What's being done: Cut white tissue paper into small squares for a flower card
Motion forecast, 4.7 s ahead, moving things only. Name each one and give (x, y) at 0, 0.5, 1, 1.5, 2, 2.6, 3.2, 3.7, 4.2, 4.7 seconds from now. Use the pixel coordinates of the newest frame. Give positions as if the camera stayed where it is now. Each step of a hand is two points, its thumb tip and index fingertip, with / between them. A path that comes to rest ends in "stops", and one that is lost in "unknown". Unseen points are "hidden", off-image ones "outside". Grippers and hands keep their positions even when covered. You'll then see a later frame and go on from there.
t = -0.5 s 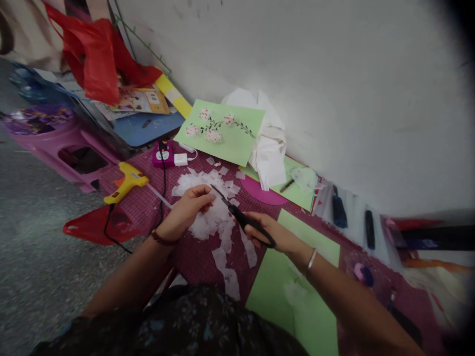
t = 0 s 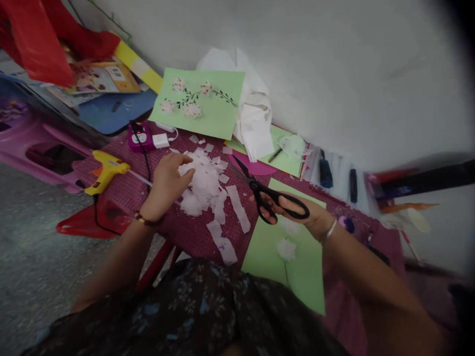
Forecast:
black scissors: (260, 190) (272, 205) (248, 205) (235, 203) (232, 199) (231, 193) (238, 198) (233, 198) (235, 194) (231, 198)
short white tissue strip: (219, 209) (221, 202) (203, 177) (197, 182) (199, 179) (198, 181) (194, 175) (203, 175) (197, 181) (191, 180)
left hand: (193, 170)/(194, 166) (225, 182)/(231, 185) (197, 175)/(199, 171) (203, 187)/(198, 162) (203, 185)/(200, 161) (198, 184)/(192, 188) (195, 176)/(189, 181) (205, 179)/(200, 184) (202, 182)/(198, 188) (193, 178)/(190, 188)
right hand: (278, 201)/(253, 206) (289, 218)/(264, 217) (262, 221)/(244, 214) (238, 219)/(229, 210) (233, 211)/(229, 207) (232, 204)/(228, 200) (239, 210)/(230, 202) (230, 212)/(225, 202) (231, 205)/(230, 200) (232, 211)/(223, 199)

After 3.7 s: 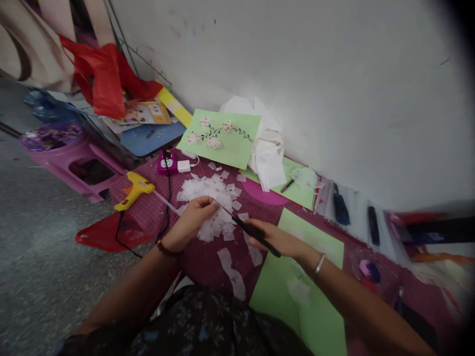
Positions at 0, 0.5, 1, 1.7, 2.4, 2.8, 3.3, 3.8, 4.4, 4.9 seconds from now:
black scissors: (246, 227) (248, 223) (244, 227) (243, 219) (240, 223) (242, 218) (244, 222) (238, 217) (261, 210) (299, 245)
short white tissue strip: (220, 203) (214, 207) (209, 206) (211, 207) (212, 203) (211, 201) (207, 197) (209, 196) hidden hidden
left hand: (222, 206)/(216, 210) (218, 209)/(213, 214) (211, 204)/(207, 213) (214, 207)/(212, 212) (217, 204)/(215, 211) (215, 203)/(211, 209) (209, 196)/(203, 198) (214, 199)/(208, 202) (209, 190)/(210, 184) (247, 233)/(247, 224)
right hand: (244, 242)/(238, 230) (244, 235)/(242, 229) (245, 242)/(236, 227) (244, 227)/(240, 227) (241, 235)/(235, 228) (243, 227)/(239, 226) (247, 236)/(235, 223) (239, 227)/(233, 226) (279, 220)/(254, 226) (320, 269)/(292, 263)

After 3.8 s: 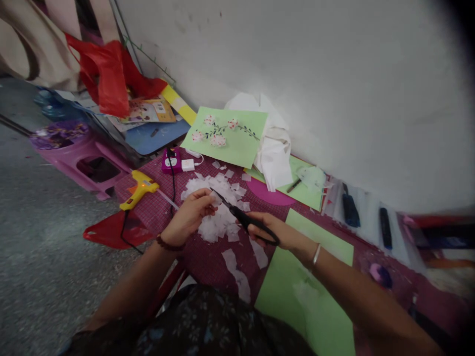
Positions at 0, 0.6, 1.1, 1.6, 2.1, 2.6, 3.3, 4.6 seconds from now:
black scissors: (243, 219) (267, 212) (307, 250) (325, 269) (325, 263) (327, 267) (269, 238) (257, 228)
long narrow white tissue strip: (258, 250) (258, 250) (258, 250) (263, 245) (271, 247) (275, 250) (240, 207) (232, 201)
left hand: (218, 199)/(212, 202) (213, 190)/(214, 184) (252, 234)/(252, 225) (254, 229)/(253, 204) (265, 216)/(260, 215) (266, 232)/(265, 234) (236, 209)/(230, 213) (223, 201)/(220, 208)
right hand: (244, 229)/(237, 227) (287, 223)/(260, 228) (331, 276)/(299, 268) (348, 299)/(312, 280) (346, 289)/(312, 273) (345, 289)/(311, 270) (271, 258)/(255, 232) (259, 246)/(248, 227)

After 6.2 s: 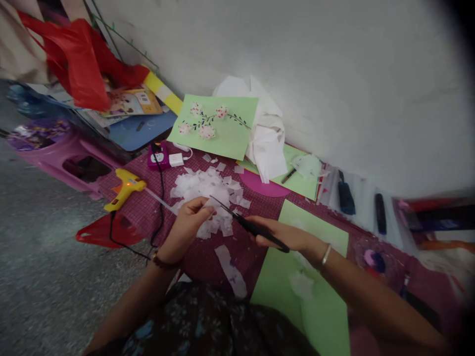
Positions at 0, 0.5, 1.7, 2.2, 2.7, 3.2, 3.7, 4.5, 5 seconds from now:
black scissors: (249, 224) (249, 223) (245, 219) (265, 234) (282, 272) (258, 257) (266, 257) (257, 242) (260, 235)
wide creased white tissue strip: (231, 271) (231, 271) (231, 271) (230, 273) (223, 247) (218, 232) (213, 237) (222, 230) (212, 223)
left hand: (216, 208)/(214, 212) (218, 209)/(215, 214) (217, 199)/(213, 208) (222, 258)/(239, 251) (233, 246)/(233, 256) (223, 231)/(218, 241) (220, 226)/(217, 235) (229, 228)/(226, 232) (213, 220)/(208, 226)
right hand: (255, 242)/(239, 225) (251, 237)/(242, 228) (246, 237)/(240, 224) (278, 251)/(265, 249) (296, 299)/(274, 276) (260, 278)/(245, 255) (267, 280)/(253, 252) (256, 261)/(245, 243) (264, 255)/(249, 233)

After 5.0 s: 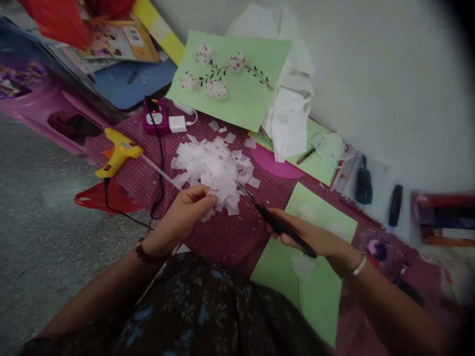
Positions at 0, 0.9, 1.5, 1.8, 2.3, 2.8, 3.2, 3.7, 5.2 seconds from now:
black scissors: (270, 218) (263, 224) (265, 213) (264, 226) (268, 228) (257, 222) (262, 215) (261, 225) (348, 260)
wide creased white tissue strip: (215, 200) (225, 205) (217, 196) (218, 200) (217, 196) (223, 202) (219, 201) (225, 202) hidden
right hand: (275, 240)/(257, 214) (261, 245)/(249, 220) (267, 238)/(254, 211) (265, 251)/(249, 221) (273, 250)/(254, 225) (265, 241)/(246, 223) (268, 235)/(251, 215) (262, 249)/(248, 223) (355, 288)/(357, 264)

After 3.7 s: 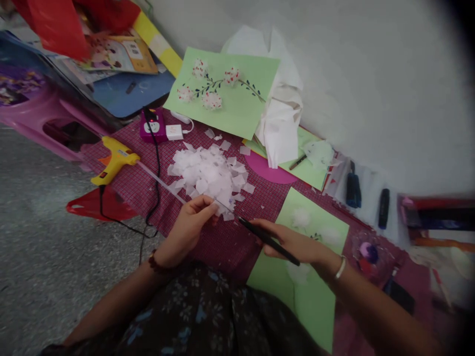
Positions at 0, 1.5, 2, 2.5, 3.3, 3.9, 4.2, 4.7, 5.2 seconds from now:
black scissors: (257, 230) (342, 264) (341, 296) (327, 292) (341, 298) stops
ragged white tissue sheet: (320, 154) (320, 154) (320, 154) (320, 154) (285, 182) (221, 233) (190, 224) (199, 207) (216, 222)
right hand: (257, 254)/(244, 229) (349, 292)/(351, 268) (354, 340)/(362, 313) (343, 322)/(347, 303) (363, 324)/(375, 305) (267, 302)/(266, 222) (196, 249)/(205, 208) (198, 221)/(207, 208) (252, 240)/(251, 238)

